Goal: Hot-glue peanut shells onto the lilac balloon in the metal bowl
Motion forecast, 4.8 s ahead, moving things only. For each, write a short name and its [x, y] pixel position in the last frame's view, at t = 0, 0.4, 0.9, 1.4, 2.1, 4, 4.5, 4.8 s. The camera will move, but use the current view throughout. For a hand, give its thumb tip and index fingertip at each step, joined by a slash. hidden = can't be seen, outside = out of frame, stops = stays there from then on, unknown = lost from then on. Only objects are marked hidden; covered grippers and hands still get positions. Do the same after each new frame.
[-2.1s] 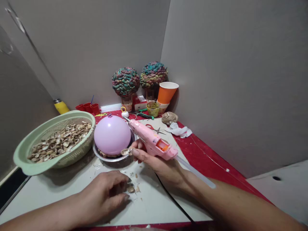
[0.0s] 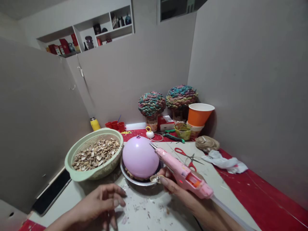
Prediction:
pink hot glue gun: [182, 173] [176, 182] [185, 182] [174, 178] [173, 176] [185, 162] [195, 176] [192, 178]
peanut shell: [155, 178] [153, 191] [153, 186] [152, 187] [154, 189] [137, 191] hidden hidden
left hand: [122, 204]/[125, 195] [146, 187]/[147, 190] [154, 189]/[152, 181] [158, 195]/[154, 186] [157, 196]/[152, 187] [138, 186]/[140, 180] [162, 223]/[164, 223] [157, 213]/[164, 220]
right hand: [162, 175]/[162, 179] [157, 189]/[157, 185] [163, 185]/[163, 185] [156, 186]/[156, 186] [157, 188]/[161, 195] [160, 172]/[166, 183] [170, 182]/[166, 183] [170, 186]/[165, 188]

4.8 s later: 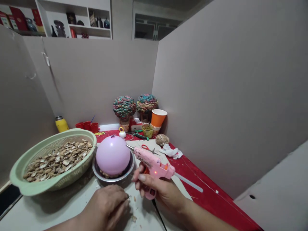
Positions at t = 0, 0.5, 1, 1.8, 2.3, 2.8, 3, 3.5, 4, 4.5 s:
pink hot glue gun: [154, 164] [148, 173] [153, 167] [148, 179] [147, 189] [153, 186] [156, 184] [149, 186] [155, 197] [148, 184]
left hand: [127, 203]/[132, 207] [123, 192]/[125, 192] [121, 215]/[119, 213] [128, 186]/[127, 199] [132, 191]/[126, 203] [132, 198]/[127, 212] [131, 193]/[125, 207] [132, 200]/[127, 210] [127, 184]/[127, 203] [130, 188]/[128, 206]
right hand: [138, 174]/[134, 178] [135, 185]/[128, 189] [140, 180]/[130, 178] [131, 190]/[128, 181] [132, 194]/[136, 192] unknown

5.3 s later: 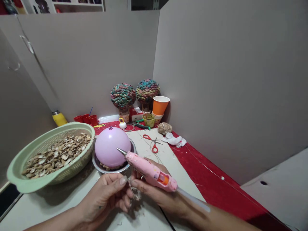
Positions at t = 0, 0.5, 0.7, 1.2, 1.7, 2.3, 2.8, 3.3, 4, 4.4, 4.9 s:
pink hot glue gun: [150, 171] [147, 175] [147, 176] [151, 172] [148, 172] [145, 176] [183, 144] [161, 146] [162, 153] [156, 160] [160, 158]
peanut shell: hidden hidden hidden hidden hidden [125, 187] [162, 156] [143, 164] [132, 166] [135, 170] [138, 171]
left hand: [129, 177]/[131, 189] [130, 183]/[127, 189] [130, 183]/[127, 189] [128, 177]/[129, 186] [128, 178]/[125, 185] [119, 172]/[118, 180] [114, 188]/[111, 188] [133, 181]/[136, 171] [133, 166]/[130, 168] [137, 169]/[133, 171] [137, 172]/[135, 168]
right hand: [132, 181]/[136, 180] [130, 182]/[134, 179] [129, 183]/[133, 179] [131, 178]/[133, 172] [130, 181]/[134, 177] [126, 192]/[124, 181] [162, 145]/[161, 143] [143, 154]/[142, 156] [142, 161]/[142, 164] [137, 166]/[141, 166] [141, 164]/[143, 165]

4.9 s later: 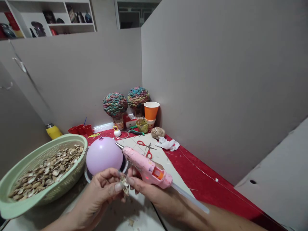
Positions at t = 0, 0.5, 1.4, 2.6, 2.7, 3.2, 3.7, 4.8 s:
pink hot glue gun: [146, 167] [146, 171] [149, 172] [139, 172] [139, 173] [145, 170] [133, 187] [131, 195]
peanut shell: [125, 184] [123, 183] [121, 179] [122, 188] [122, 188] [103, 178] [100, 176] [101, 178]
left hand: [124, 185]/[123, 180] [123, 185]/[120, 180] [122, 178]/[119, 177] [121, 191]/[122, 185] [122, 192]/[122, 187] [101, 181]/[102, 177] [97, 180]/[96, 175] [100, 182]/[100, 177]
right hand: [126, 175]/[130, 176] [127, 183]/[132, 180] [128, 176]/[133, 177] [124, 186]/[126, 185] [123, 186]/[127, 188] [129, 180]/[121, 167] [122, 198]/[130, 197] [118, 199]/[127, 200]

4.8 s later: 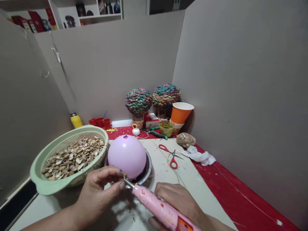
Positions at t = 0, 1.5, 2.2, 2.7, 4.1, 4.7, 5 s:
pink hot glue gun: [162, 210] [159, 202] [168, 209] [169, 210] [167, 212] [162, 212] [162, 212]
left hand: [124, 183]/[125, 178] [122, 184]/[121, 178] [117, 182]/[119, 177] [115, 183]/[117, 179] [115, 181]/[117, 176] [116, 183]/[120, 178] [118, 182]/[122, 177]
right hand: [147, 211]/[156, 213] [151, 199]/[161, 211] [156, 211]/[167, 216] [158, 208]/[167, 216] [155, 215]/[165, 219] [148, 211]/[166, 220] [148, 214]/[166, 221]

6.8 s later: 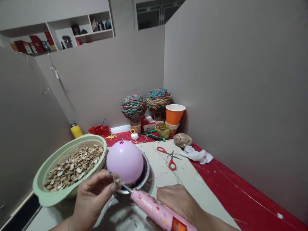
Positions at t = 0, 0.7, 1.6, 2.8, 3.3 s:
pink hot glue gun: [160, 212] [175, 177] stops
lilac balloon with glued shells: [125, 163] [125, 163] [131, 159] [133, 150] [136, 140]
peanut shell: [117, 181] [87, 160] [83, 154] hidden hidden
left hand: [116, 184]/[114, 177] [85, 165]/[83, 158] [84, 157]/[82, 154] unknown
right hand: [149, 210]/[162, 219] [183, 184]/[182, 177] [125, 157]/[128, 128] [137, 130]/[134, 128] [142, 124]/[132, 127]

